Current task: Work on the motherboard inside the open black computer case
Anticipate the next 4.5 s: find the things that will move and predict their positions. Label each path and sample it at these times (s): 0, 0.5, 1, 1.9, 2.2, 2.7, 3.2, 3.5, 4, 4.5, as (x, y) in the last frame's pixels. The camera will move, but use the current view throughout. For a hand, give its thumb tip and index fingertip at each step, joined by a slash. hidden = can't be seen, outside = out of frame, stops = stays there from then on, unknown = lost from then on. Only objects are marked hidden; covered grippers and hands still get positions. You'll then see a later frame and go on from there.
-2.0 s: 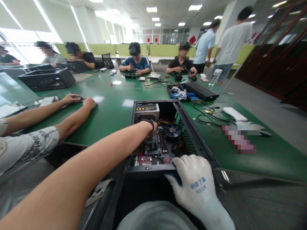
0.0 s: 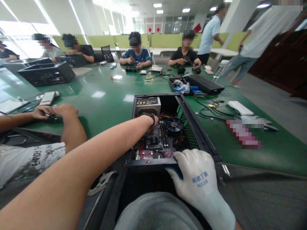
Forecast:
open black computer case: (166, 132) (167, 132) (166, 132) (167, 132) (166, 132) (166, 132) (159, 102) (157, 92) (159, 102) (166, 126)
left hand: (151, 135)/(152, 129) (149, 135)/(151, 128) (150, 136)/(153, 128) (152, 136)/(152, 130) (154, 135)/(153, 129) (167, 118)/(162, 120) (155, 90)/(151, 102) (153, 93)/(149, 105) (149, 96)/(148, 98) (157, 120)/(157, 114)
right hand: (170, 167)/(176, 159) (170, 166)/(176, 159) (170, 167)/(176, 160) (170, 167)/(176, 160) (170, 166)/(175, 158) (168, 163)/(176, 157) (159, 112)/(166, 107) (159, 101)/(162, 95) (159, 114)/(165, 109) (170, 156)/(175, 149)

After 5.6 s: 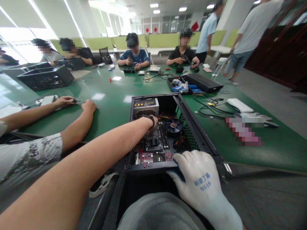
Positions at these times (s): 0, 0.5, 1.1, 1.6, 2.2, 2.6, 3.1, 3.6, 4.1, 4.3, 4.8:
open black computer case: (165, 134) (165, 134) (166, 134) (166, 134) (165, 134) (166, 134) (166, 134) (166, 134) (165, 134) (164, 127) (155, 96)
right hand: (172, 169)/(176, 161) (171, 169)/(175, 161) (172, 169)/(176, 161) (172, 169)/(176, 160) (172, 170)/(175, 160) (172, 169)/(176, 160) (172, 169)/(175, 160) (171, 169)/(175, 159) (169, 168)/(176, 161) (167, 156)/(175, 149) (155, 104)/(162, 98)

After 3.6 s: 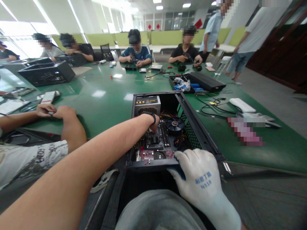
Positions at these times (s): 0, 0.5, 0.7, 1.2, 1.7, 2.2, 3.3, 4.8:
open black computer case: (167, 132) (166, 132) (166, 125) (157, 93) (157, 92) (164, 115) (167, 133) (168, 133)
right hand: (172, 167)/(176, 157) (170, 166)/(177, 159) (168, 153)/(176, 147) (157, 102)/(163, 96) (157, 101)/(162, 96) (166, 136)/(170, 129) (173, 169)/(176, 160) (174, 168)/(176, 159)

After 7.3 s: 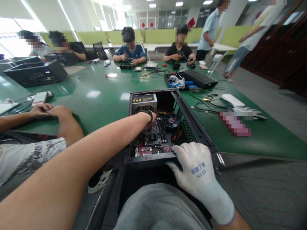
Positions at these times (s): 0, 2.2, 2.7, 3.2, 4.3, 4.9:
open black computer case: (163, 128) (164, 128) (163, 128) (164, 128) (164, 128) (158, 108)
right hand: (170, 160)/(174, 151) (169, 160)/(173, 151) (170, 160)/(174, 151) (170, 160)/(174, 151) (168, 161)/(173, 151) (158, 121)/(167, 116)

